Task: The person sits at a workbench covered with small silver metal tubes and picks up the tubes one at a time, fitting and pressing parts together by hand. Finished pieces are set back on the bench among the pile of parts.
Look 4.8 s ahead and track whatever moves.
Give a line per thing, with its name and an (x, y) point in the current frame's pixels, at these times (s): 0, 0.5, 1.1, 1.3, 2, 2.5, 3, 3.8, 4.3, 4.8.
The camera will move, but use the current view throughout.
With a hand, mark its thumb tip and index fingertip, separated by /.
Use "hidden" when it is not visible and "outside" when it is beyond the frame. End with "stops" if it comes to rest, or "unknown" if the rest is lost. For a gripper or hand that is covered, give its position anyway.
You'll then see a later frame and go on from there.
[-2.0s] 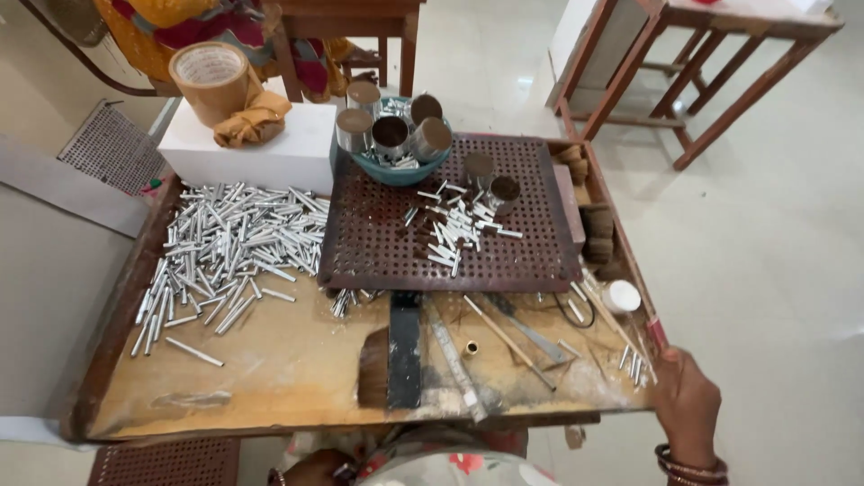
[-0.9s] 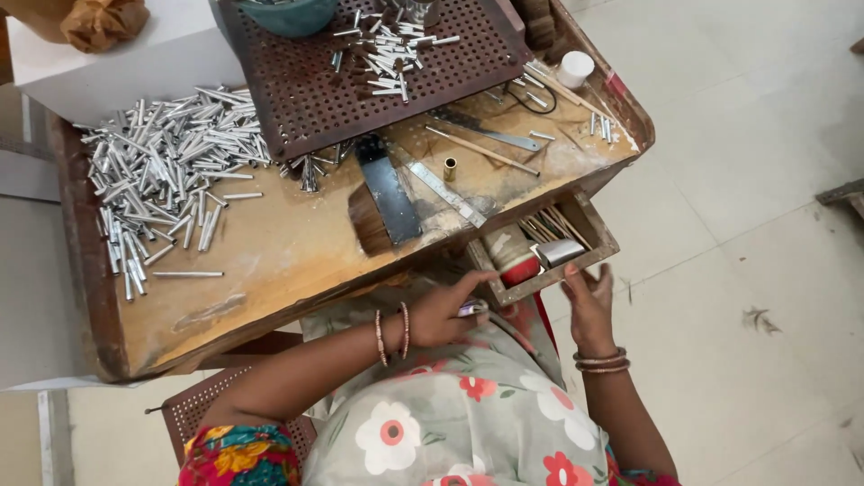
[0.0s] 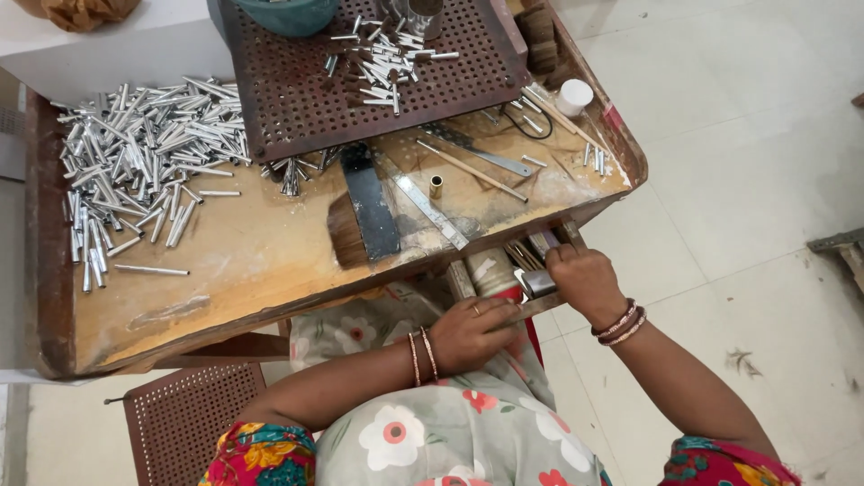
small wooden drawer: (520, 274) (520, 274) (532, 240) (511, 255) stops
left hand: (506, 341)/(508, 333) (502, 358)/(508, 348) (438, 341)/(449, 319) (350, 334)/(343, 334) (361, 299)/(357, 290) (369, 350)/(370, 325) (363, 282)/(333, 211) (304, 247)/(311, 201) (307, 244)/(280, 216) (373, 261)/(361, 241)
right hand: (562, 259)/(560, 261) (564, 270)/(561, 262) (546, 250)/(606, 222) (550, 274)/(564, 269) (525, 234)/(531, 230) (539, 289)/(545, 282) (400, 276)/(400, 251) (397, 270)/(401, 249) (377, 250)/(375, 241) (379, 246)/(382, 241)

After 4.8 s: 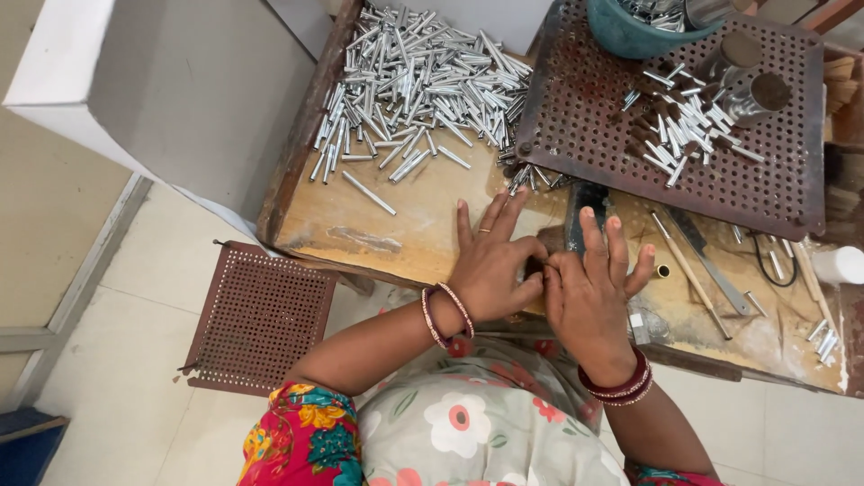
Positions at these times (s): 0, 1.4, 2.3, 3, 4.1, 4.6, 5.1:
short brass tube: (660, 271) (660, 271) hidden (675, 280) (681, 275) (677, 273) (660, 278)
tuft of brown bristles: (539, 266) (675, 281) hidden (668, 274) (668, 266) (663, 265) (663, 275)
left hand: (538, 279)/(537, 254) (623, 262)/(618, 221) (644, 286)/(692, 219) (562, 251)/(549, 248) (528, 241)/(525, 230) (526, 247)/(522, 237) (527, 262)/(522, 250)
right hand: (550, 269)/(555, 265) (692, 284)/(687, 283) (618, 329)/(675, 261) (647, 277)/(667, 273) (638, 270)/(662, 269) (635, 273)/(659, 274) (658, 269)/(663, 271)

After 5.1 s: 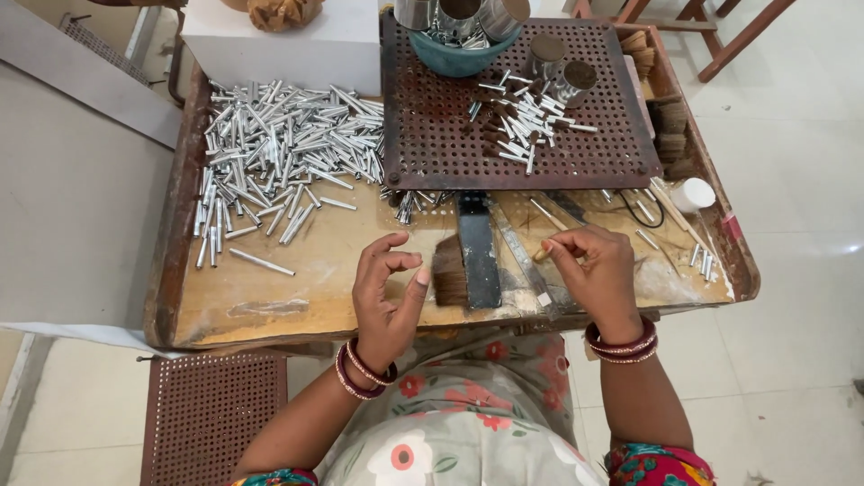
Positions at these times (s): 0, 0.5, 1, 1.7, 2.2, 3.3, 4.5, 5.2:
tuft of brown bristles: (551, 247) (549, 283) (518, 289) (541, 284) (527, 287) (511, 313) (520, 322) (476, 296)
small silver metal tube: hidden hidden hidden hidden (479, 274) (499, 314) (505, 324) (473, 294)
left hand: (426, 272)/(418, 262) (525, 280)/(525, 267) (513, 290)/(509, 298) (327, 182)/(334, 168) (471, 274)/(482, 259) (487, 317)/(487, 304) (496, 332)/(495, 317) (419, 276)/(420, 262)
right hand: (545, 244)/(550, 243) (580, 280)/(573, 276) (521, 307)/(526, 279) (559, 277)/(559, 275) (541, 274)/(539, 272) (522, 310)/(519, 303) (533, 409)/(528, 300) (500, 303)/(499, 289)

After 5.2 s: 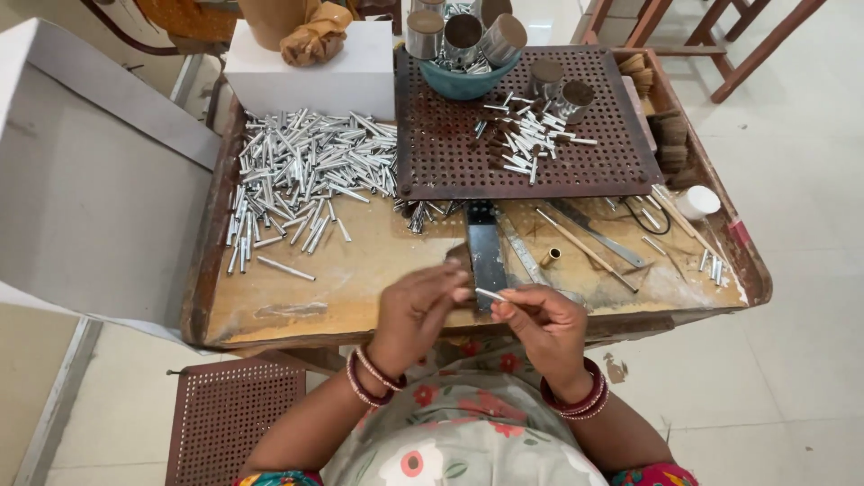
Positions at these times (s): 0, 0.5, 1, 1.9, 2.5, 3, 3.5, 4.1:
thin wooden stick with metal tip: (587, 250) (597, 245) (544, 306) (578, 233) stops
steel ruler: (525, 257) (525, 257) (525, 257) (525, 257) (525, 257) (525, 257) (525, 257) (539, 268)
tuft of brown bristles: (492, 295) (465, 280) (469, 280) (476, 280) (500, 292) (521, 302) (576, 296) (575, 316)
small silver metal tube: (490, 296) (446, 272) (462, 265) (492, 292) (512, 324) (523, 320) (579, 318) (587, 331)
left hand: (437, 278)/(439, 264) (440, 273)/(441, 266) (452, 268)/(455, 260) (480, 289)/(486, 281) (490, 302)/(500, 301) (503, 314)/(512, 310) (534, 339)/(542, 336) (526, 368)/(542, 345)
right hand: (516, 304)/(515, 291) (608, 253)/(618, 244) (566, 308)/(571, 296) (578, 281)/(583, 265) (517, 332)/(524, 320) (523, 327)/(531, 324) (569, 335)/(580, 323) (594, 342)/(594, 330)

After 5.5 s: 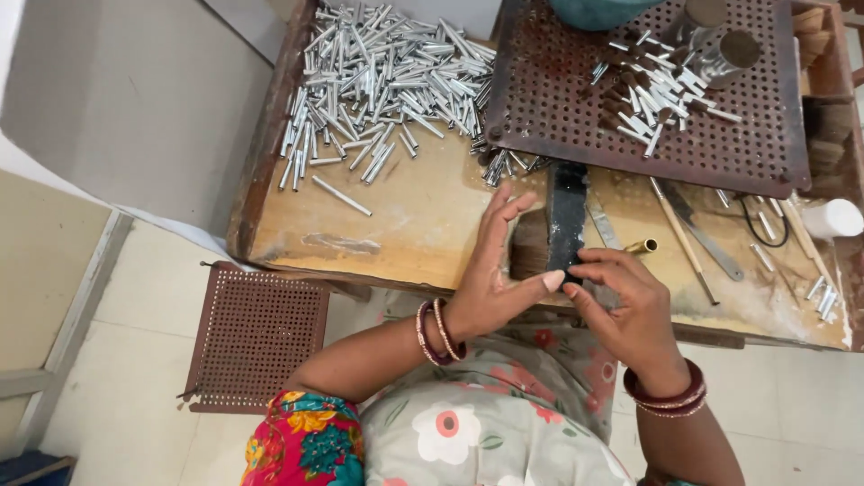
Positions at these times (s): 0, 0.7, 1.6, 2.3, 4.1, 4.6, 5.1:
short brass tube: (641, 247) (641, 247) (641, 247) (641, 247) (641, 247) (650, 253) (652, 261)
tuft of brown bristles: hidden (522, 270) (578, 297) (644, 257) (688, 275) (648, 250) (646, 258)
left hand: (550, 297)/(543, 209) (514, 283)/(515, 246) (571, 298)/(562, 303) (634, 268)/(664, 195) (463, 460)/(474, 455) (501, 281)/(485, 253) (504, 256)/(510, 249)
right hand: (575, 283)/(582, 262) (531, 274)/(535, 271) (567, 305)/(581, 295) (666, 253)/(661, 251) outside (621, 268)/(642, 236) (616, 261)/(638, 251)

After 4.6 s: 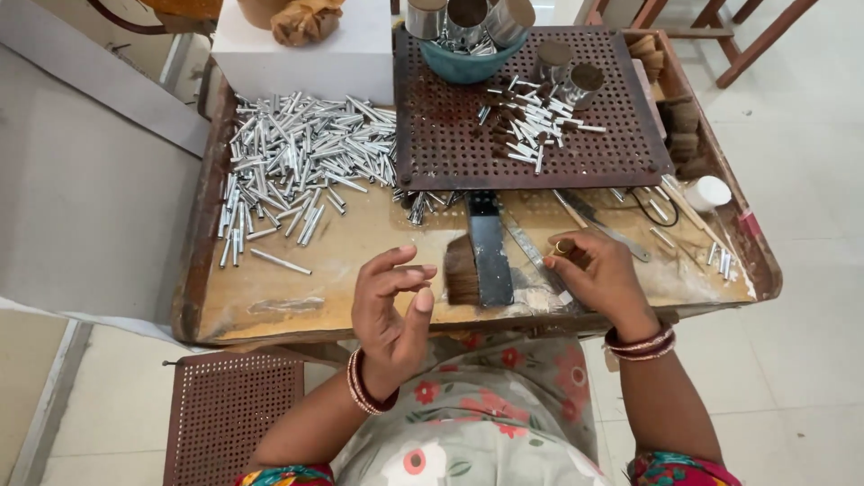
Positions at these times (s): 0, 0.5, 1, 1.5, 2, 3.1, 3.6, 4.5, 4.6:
short brass tube: (563, 247) (562, 253) (559, 250) (543, 250) stops
tuft of brown bristles: (564, 244) (564, 252) (562, 250) (560, 244) (546, 289) (517, 299) (548, 290) (526, 307) (524, 311)
left hand: (426, 300)/(406, 278) (432, 278)/(436, 270) (428, 275)/(429, 265) (451, 272)/(453, 263) (535, 286)/(535, 293) (510, 299)/(507, 306) (347, 198)/(353, 178) (499, 316)/(503, 300) (499, 316)/(501, 302)
right hand: (547, 265)/(558, 234) (541, 260)/(557, 247) (541, 260)/(559, 253) (559, 244)/(562, 243) (574, 290)/(571, 281) (516, 316)/(522, 293) (558, 284)/(560, 277) (544, 304)/(537, 297) (538, 305)/(535, 299)

